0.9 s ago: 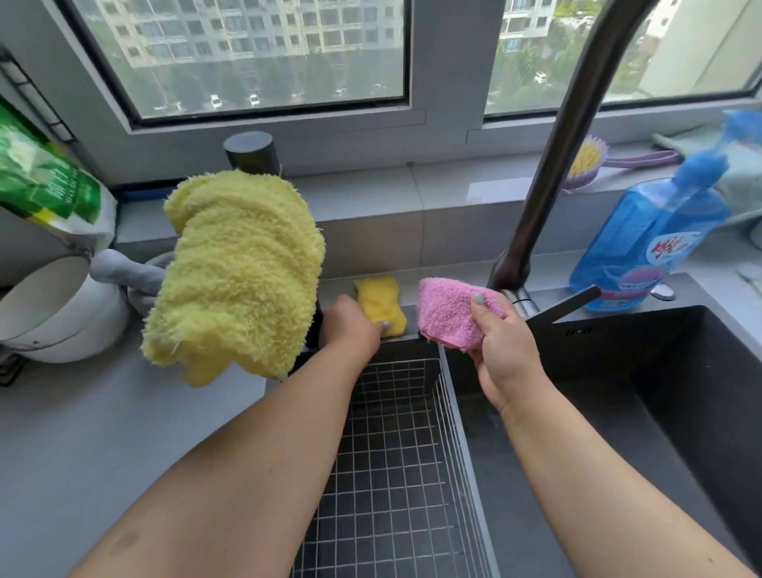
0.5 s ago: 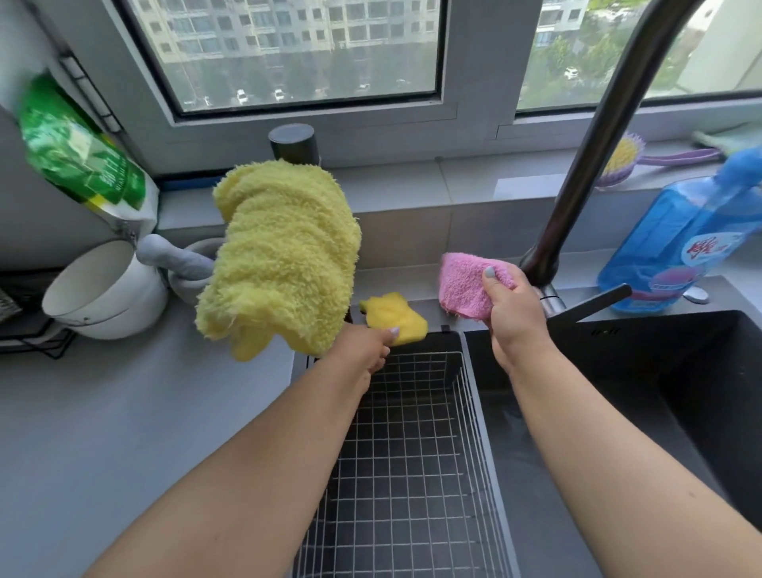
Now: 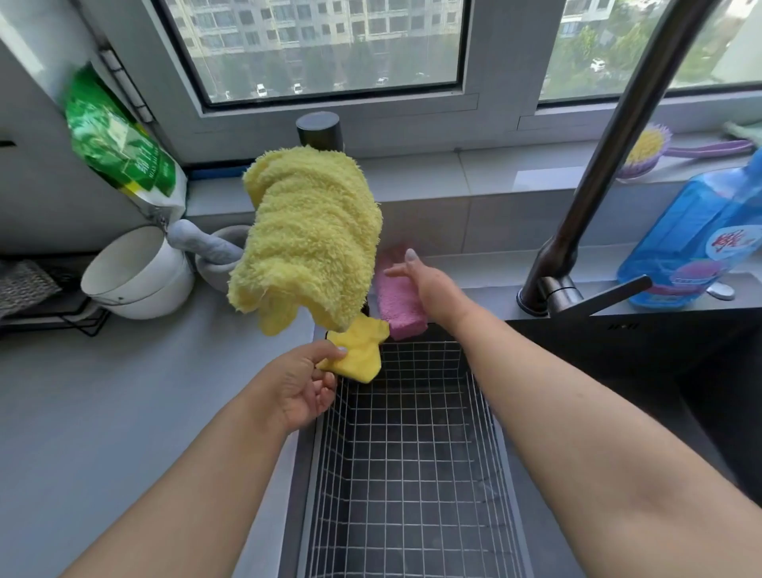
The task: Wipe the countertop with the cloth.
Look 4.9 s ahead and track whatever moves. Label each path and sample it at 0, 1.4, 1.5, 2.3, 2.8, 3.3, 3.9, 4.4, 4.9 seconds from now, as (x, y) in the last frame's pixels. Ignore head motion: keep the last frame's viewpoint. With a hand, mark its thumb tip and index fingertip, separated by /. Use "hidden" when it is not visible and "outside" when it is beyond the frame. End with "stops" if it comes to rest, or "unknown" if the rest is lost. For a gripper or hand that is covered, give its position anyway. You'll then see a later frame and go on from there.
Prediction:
pink cloth: (400, 303) (494, 303) (496, 313) (520, 438) outside outside outside outside outside
yellow sponge: (356, 347) (424, 285) stops
left hand: (347, 354)/(333, 356) (414, 294)/(406, 277) (409, 294)/(404, 279) (501, 410)/(505, 399) (664, 528)/(651, 508) outside outside outside outside
right hand: (405, 252)/(380, 274) (479, 296)/(482, 332) (486, 297)/(491, 341) (558, 406)/(534, 420) (745, 575)/(692, 573) outside outside outside outside

